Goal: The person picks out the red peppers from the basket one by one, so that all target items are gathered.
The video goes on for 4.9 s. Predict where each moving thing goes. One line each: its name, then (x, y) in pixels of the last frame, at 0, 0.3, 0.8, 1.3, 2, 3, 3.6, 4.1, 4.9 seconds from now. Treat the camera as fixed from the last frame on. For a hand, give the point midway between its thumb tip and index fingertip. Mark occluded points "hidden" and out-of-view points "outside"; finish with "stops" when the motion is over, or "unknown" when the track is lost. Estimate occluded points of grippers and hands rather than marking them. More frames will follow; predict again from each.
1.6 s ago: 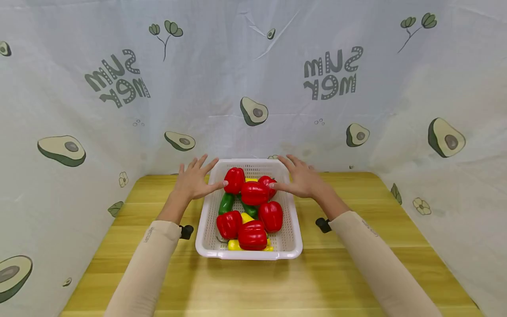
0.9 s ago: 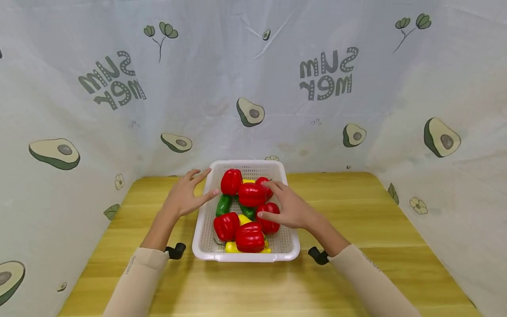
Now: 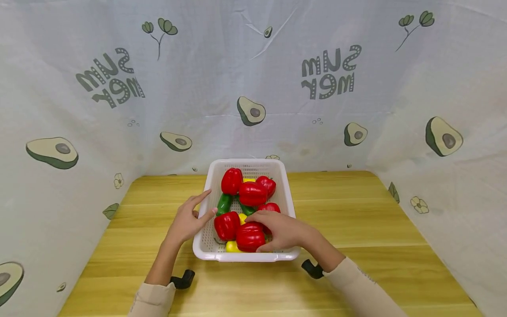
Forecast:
red bell pepper: (250, 237) (251, 237) (253, 230) (259, 226) (271, 211) (307, 182) (304, 184) stops
right hand: (260, 239) (260, 239) (261, 234) (262, 229) (277, 212) (317, 182) (315, 185) (316, 186) (322, 182)

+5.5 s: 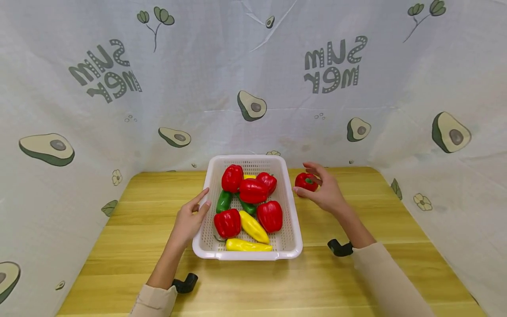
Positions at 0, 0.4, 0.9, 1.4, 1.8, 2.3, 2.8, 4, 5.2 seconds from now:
red bell pepper: (227, 224) (227, 224) (227, 224) (227, 224) (227, 224) (228, 224) (231, 227) (231, 228) (278, 194)
right hand: (309, 177) (283, 188) (259, 201) (245, 212) (241, 215) (241, 224) (243, 228) (239, 224) (289, 194)

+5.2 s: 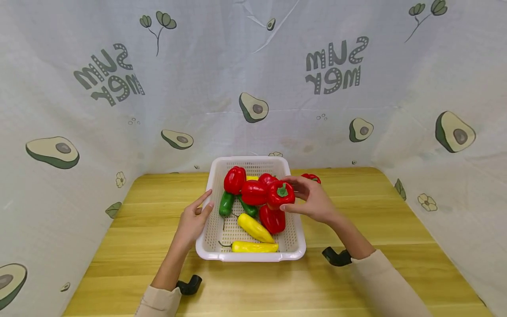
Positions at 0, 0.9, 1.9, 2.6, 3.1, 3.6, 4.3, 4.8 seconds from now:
red bell pepper: (280, 195) (335, 184) stops
right hand: (291, 195) (349, 183) (345, 184) (349, 177) (326, 178) (287, 190) (267, 198) (266, 201)

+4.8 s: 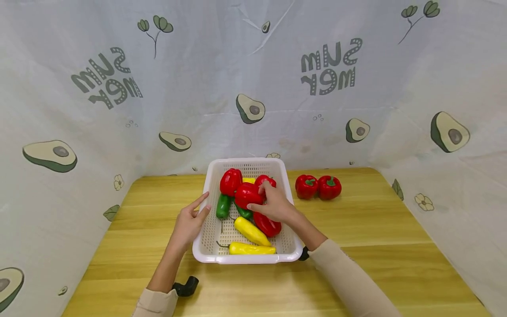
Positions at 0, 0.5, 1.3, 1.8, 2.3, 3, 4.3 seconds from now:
red bell pepper: (249, 195) (248, 198) (249, 197) (257, 194) (276, 191) (309, 192) (312, 204)
right hand: (263, 202) (258, 197) (258, 196) (268, 193) (291, 191) (324, 194) (325, 204)

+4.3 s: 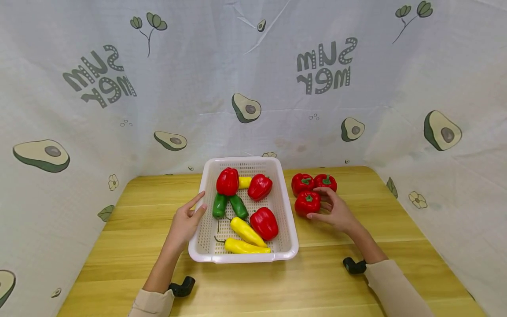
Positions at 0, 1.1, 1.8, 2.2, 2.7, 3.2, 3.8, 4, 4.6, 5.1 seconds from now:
red bell pepper: (227, 181) (227, 181) (227, 181) (227, 181) (227, 181) (226, 182) (232, 190) (232, 192) (236, 188) (242, 179)
right hand: (321, 203) (311, 187) (279, 180) (259, 167) (238, 169) (233, 178) (240, 193) (240, 195) (242, 190) (247, 180)

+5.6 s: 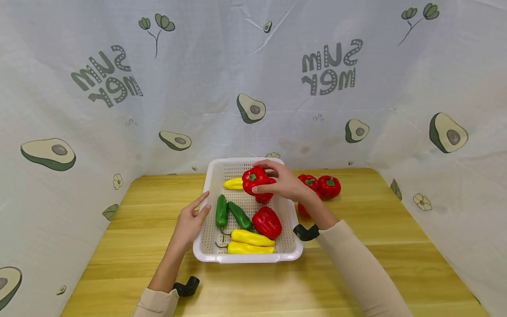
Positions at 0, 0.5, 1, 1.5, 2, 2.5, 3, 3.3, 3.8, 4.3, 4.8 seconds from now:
red bell pepper: (256, 180) (271, 184) (304, 185) (333, 187) (338, 195) (337, 203) stops
right hand: (262, 178) (282, 180) (316, 182) (345, 183) (352, 190) (352, 197) (352, 198) (354, 198) (357, 181) (322, 169) (288, 166)

